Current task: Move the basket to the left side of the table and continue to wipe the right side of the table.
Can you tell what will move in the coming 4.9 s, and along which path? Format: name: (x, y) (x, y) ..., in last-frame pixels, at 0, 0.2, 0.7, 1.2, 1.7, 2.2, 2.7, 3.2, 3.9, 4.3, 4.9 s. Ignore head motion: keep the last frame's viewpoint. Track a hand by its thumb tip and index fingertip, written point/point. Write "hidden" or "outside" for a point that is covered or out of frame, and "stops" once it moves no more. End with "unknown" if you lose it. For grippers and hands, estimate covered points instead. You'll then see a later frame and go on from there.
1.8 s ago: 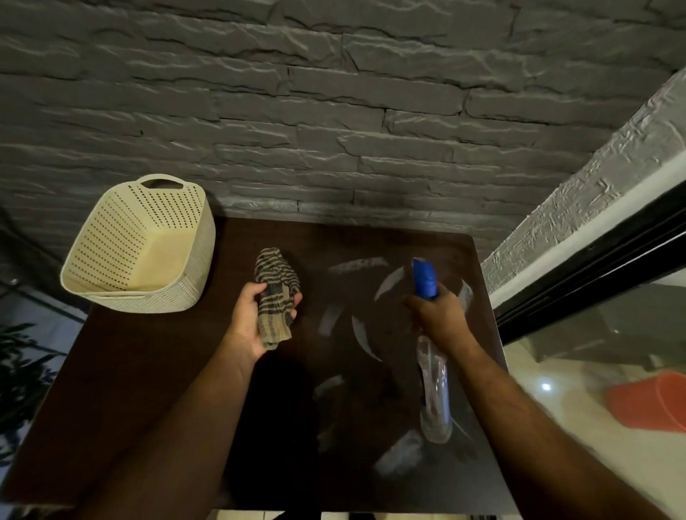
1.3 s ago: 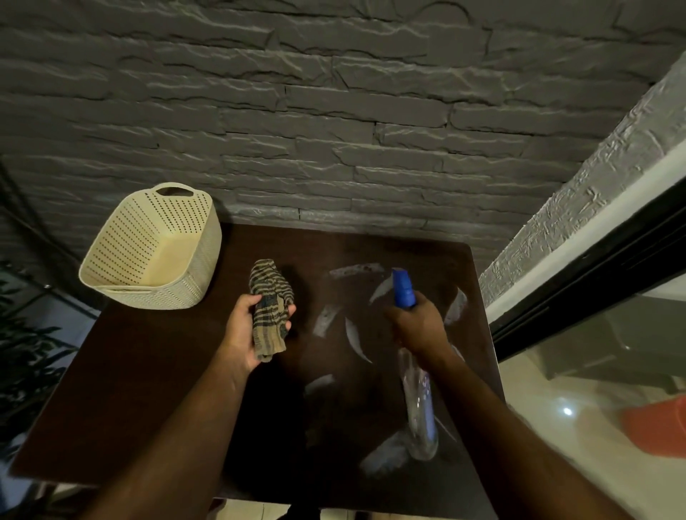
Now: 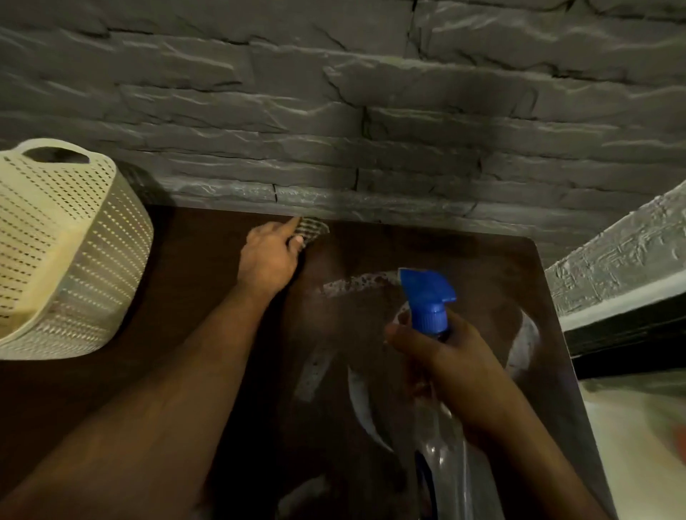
striped cleaning cloth: (303, 232) (322, 274) (306, 282) (284, 254) (290, 236) (295, 235) (273, 249) (241, 284) (267, 356) (235, 340) (315, 317)
clear spray bottle with blue nozzle: (437, 418) (418, 405) (414, 379) (423, 404) (424, 415) (414, 449) (425, 497) outside outside outside outside
left hand: (299, 234)/(294, 215) (316, 288)/(315, 270) (286, 278)/(289, 261) (272, 269)/(279, 248) (280, 247)/(284, 228) (277, 244)/(284, 223) (260, 260)/(266, 241) (217, 301)/(221, 282) (250, 386)/(258, 360) (231, 361)/(234, 335) (290, 348)/(304, 326)
right hand: (384, 330)/(397, 333) (376, 332)/(382, 334) (371, 313)/(381, 316) (380, 324)/(388, 328) (381, 332)/(389, 333) (378, 352)/(390, 358) (383, 396)/(398, 399) outside outside outside (331, 517)/(348, 513)

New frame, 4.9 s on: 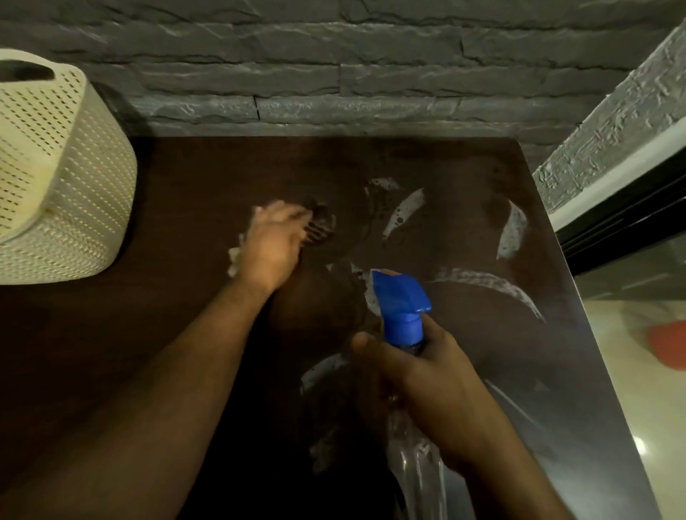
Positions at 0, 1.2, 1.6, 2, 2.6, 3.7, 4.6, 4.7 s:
striped cleaning cloth: (313, 224) (258, 299) (274, 355) (356, 315) (228, 280) (258, 466) (316, 404) (281, 505)
clear spray bottle with blue nozzle: (411, 431) outside outside outside outside outside outside outside
left hand: (292, 256)/(303, 235) (240, 296)/(251, 276) (241, 371)/(257, 346) (314, 319)/(331, 297) (207, 290)/(217, 267) (233, 480)/(256, 449) (272, 452)/(298, 415) outside/(276, 493)
right hand: (353, 337)/(367, 338) (400, 421)/(415, 413) outside outside outside outside outside outside

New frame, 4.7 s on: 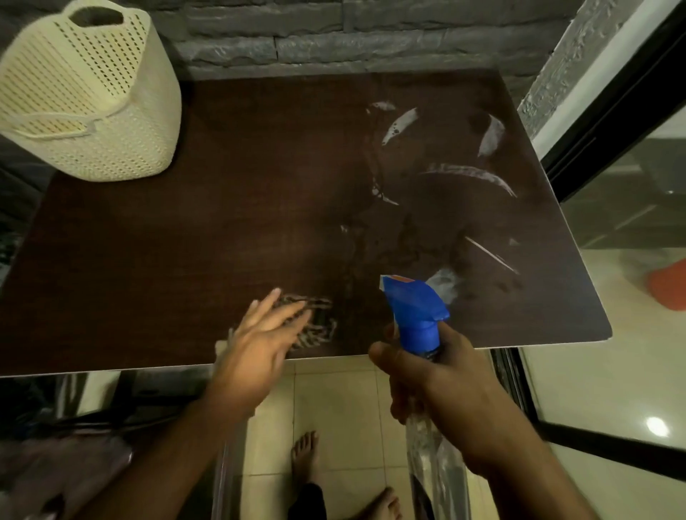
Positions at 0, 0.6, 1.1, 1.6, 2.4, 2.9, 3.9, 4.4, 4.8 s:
striped cleaning cloth: (309, 323) (296, 335) (354, 328) (359, 273) (316, 280) (322, 295) (321, 92) (321, 89) (330, 86)
clear spray bottle with blue nozzle: (430, 442) (462, 466) (474, 472) (464, 437) (445, 382) (480, 347) (406, 102) (449, 114) (457, 126)
left hand: (281, 342)/(305, 310) (267, 351)/(292, 318) (316, 346)/(344, 318) (331, 281)/(352, 268) (284, 285)/(316, 271) (303, 278)/(328, 273) (309, 94)/(313, 81) (309, 91)/(313, 78) (320, 91)/(318, 75)
right hand: (371, 351)/(385, 344) (400, 370)/(413, 364) (415, 375)/(423, 362) (409, 349)/(424, 338) (406, 295)/(416, 299) (434, 265)/(447, 259) (370, 57)/(381, 69) (413, 65)/(422, 73) (415, 84)/(423, 89)

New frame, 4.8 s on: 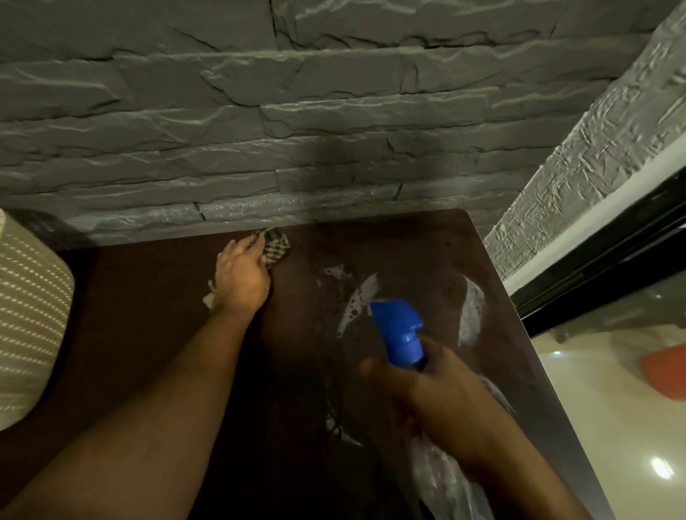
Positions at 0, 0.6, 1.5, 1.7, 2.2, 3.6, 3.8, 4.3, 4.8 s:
striped cleaning cloth: (271, 247) (292, 288) (329, 279) (299, 233) (301, 240) (307, 350) (304, 256) (292, 276) (313, 297)
clear spray bottle with blue nozzle: (431, 452) (439, 432) (415, 353) (431, 353) (450, 368) outside outside outside outside
left hand: (258, 256)/(256, 234) (268, 297)/(288, 276) (307, 286)/(313, 277) (305, 245)/(303, 241) (290, 251)/(290, 244) (289, 364)/(298, 358) (300, 265)/(300, 254) (291, 295)/(293, 281) (306, 308)/(309, 293)
right hand: (363, 360)/(376, 353) (380, 351)/(402, 345) (365, 355)/(390, 332) (378, 357)/(400, 336) (391, 370)/(413, 357) (392, 447)/(415, 433) (381, 444)/(403, 444) (394, 471)/(414, 473) outside

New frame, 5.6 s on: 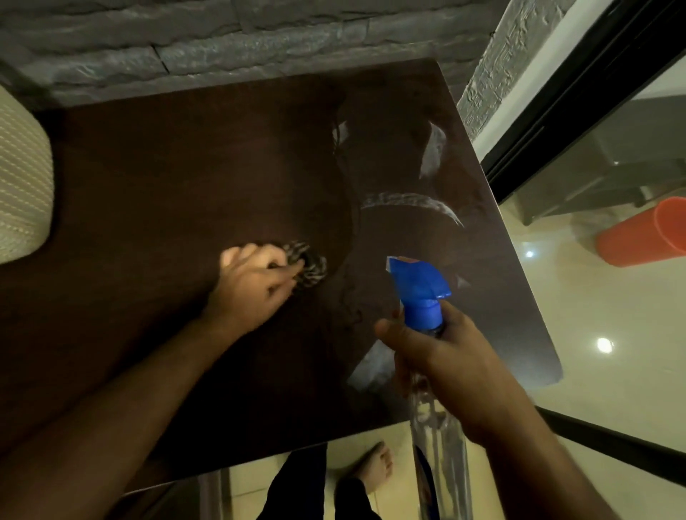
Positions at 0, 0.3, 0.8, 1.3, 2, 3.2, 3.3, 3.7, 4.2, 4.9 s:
striped cleaning cloth: (303, 265) (283, 188) (262, 219) (273, 213) (297, 264) (370, 344) (347, 385) (368, 358) (395, 360) (336, 328)
clear spray bottle with blue nozzle: (432, 410) (451, 456) (477, 512) outside outside outside outside outside outside outside
left hand: (292, 283)/(300, 269) (293, 214)/(292, 199) (259, 232)/(255, 215) (269, 224)/(265, 202) (290, 276)/(291, 253) (363, 366)/(367, 337) (334, 398)/(340, 367) (360, 383)/(360, 356) (390, 373)/(391, 348) (328, 323)/(331, 301)
right hand: (377, 327)/(391, 321) (391, 369)/(401, 356) (407, 418)/(418, 407) (363, 491)/(382, 458) outside outside outside outside outside outside/(424, 513)

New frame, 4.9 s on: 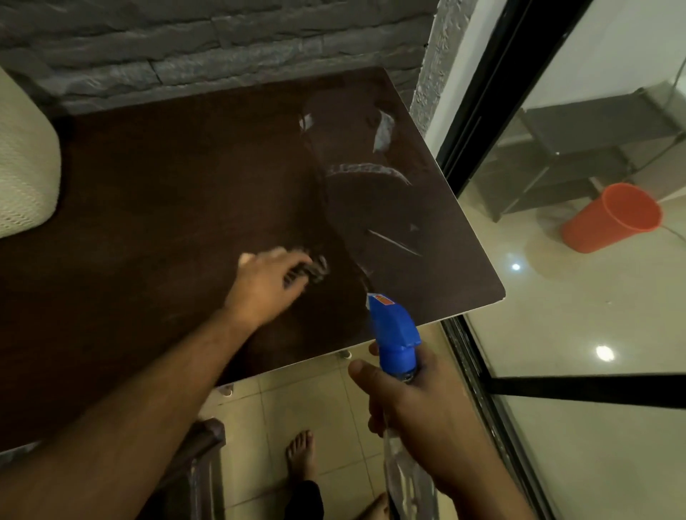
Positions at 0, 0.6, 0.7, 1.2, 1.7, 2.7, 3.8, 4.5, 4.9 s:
striped cleaning cloth: (307, 268) (287, 191) (308, 207) (306, 161) (305, 141) (257, 93) (342, 100) (300, 98) (307, 117)
clear spray bottle with blue nozzle: (405, 455) (348, 318) (350, 307) (390, 252) (392, 177) (366, 122) (371, 113) (370, 74) (365, 83)
left hand: (299, 262)/(301, 246) (288, 201)/(284, 187) (305, 218)/(304, 204) (306, 174)/(305, 163) (303, 143)/(303, 133) (257, 96)/(251, 88) (337, 113)/(338, 107) (296, 103)/(293, 102) (308, 124)/(305, 118)
right hand: (347, 359)/(366, 348) (300, 236)/(319, 232) (306, 231)/(322, 226) (342, 185)/(352, 181) (338, 126)/(346, 129) (332, 95)/(345, 96) (344, 89)/(360, 81) (337, 84)/(349, 66) (331, 87)/(347, 81)

